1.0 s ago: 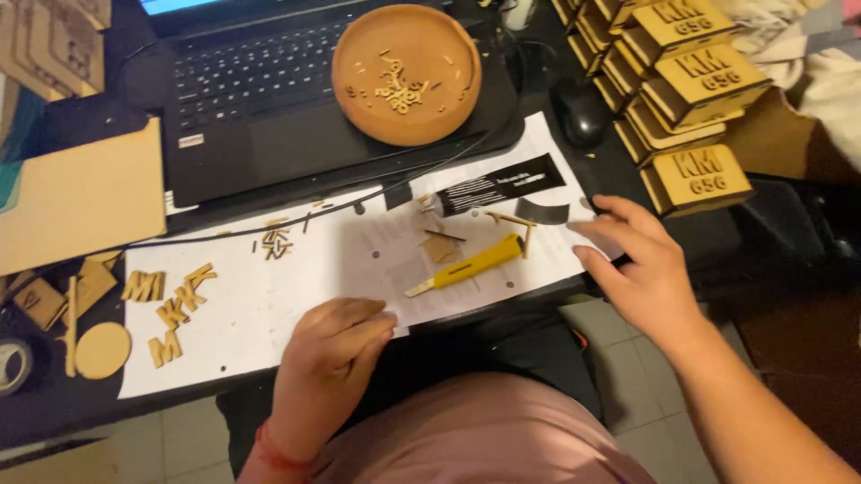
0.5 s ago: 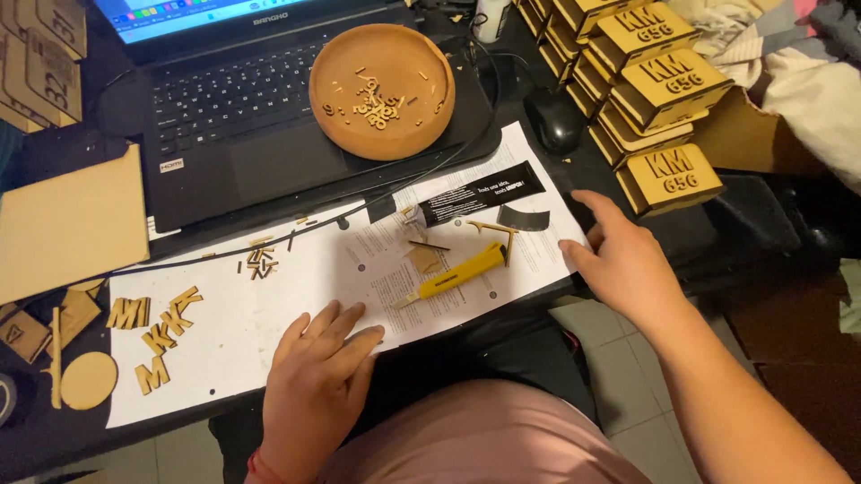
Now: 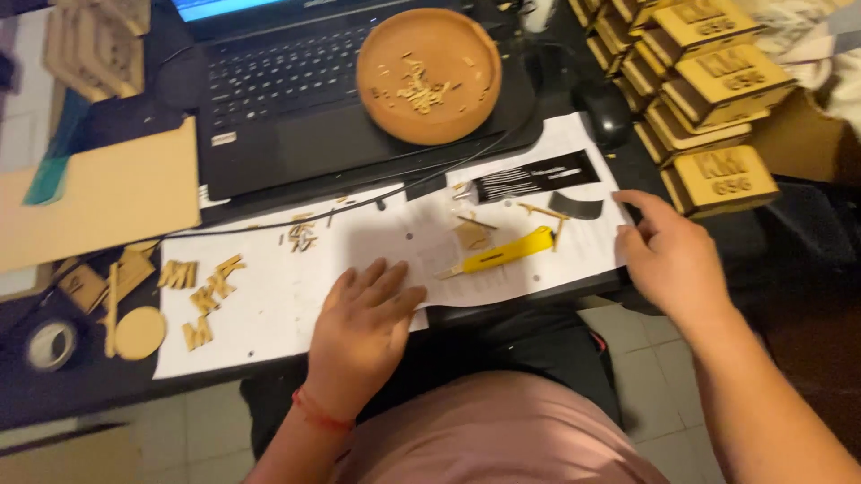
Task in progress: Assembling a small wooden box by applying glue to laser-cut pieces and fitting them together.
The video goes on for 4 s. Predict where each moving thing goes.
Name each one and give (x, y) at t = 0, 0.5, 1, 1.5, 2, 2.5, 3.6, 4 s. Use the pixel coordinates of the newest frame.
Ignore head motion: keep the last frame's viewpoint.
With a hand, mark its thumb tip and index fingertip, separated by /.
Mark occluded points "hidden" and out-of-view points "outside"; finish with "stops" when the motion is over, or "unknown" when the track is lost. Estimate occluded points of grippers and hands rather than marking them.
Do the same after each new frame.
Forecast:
black tape roll: (50, 346) (50, 346) (50, 346) (50, 346) (50, 346) (49, 335) (54, 330) (93, 375)
round wooden disc: (140, 332) (140, 332) (140, 332) (140, 332) (140, 332) (147, 325) (47, 339) (88, 383)
left hand: (404, 308)/(422, 299) (435, 350)/(422, 293) (373, 396)/(388, 396) (339, 415)/(347, 417) (318, 394)/(298, 424) (142, 356)/(138, 304) (65, 352)/(27, 317) (138, 401)/(75, 354)

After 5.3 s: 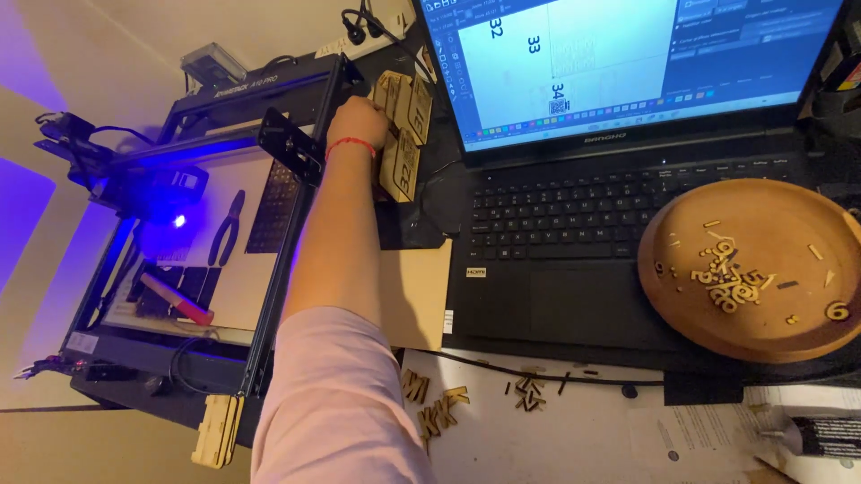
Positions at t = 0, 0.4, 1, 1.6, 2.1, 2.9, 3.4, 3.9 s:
partly assembled engraved wooden box: (385, 97) (376, 92) (429, 224) outside outside outside outside outside
left hand: (374, 116)/(381, 122) (370, 101)/(374, 108) (322, 113)/(326, 130) outside outside outside outside outside

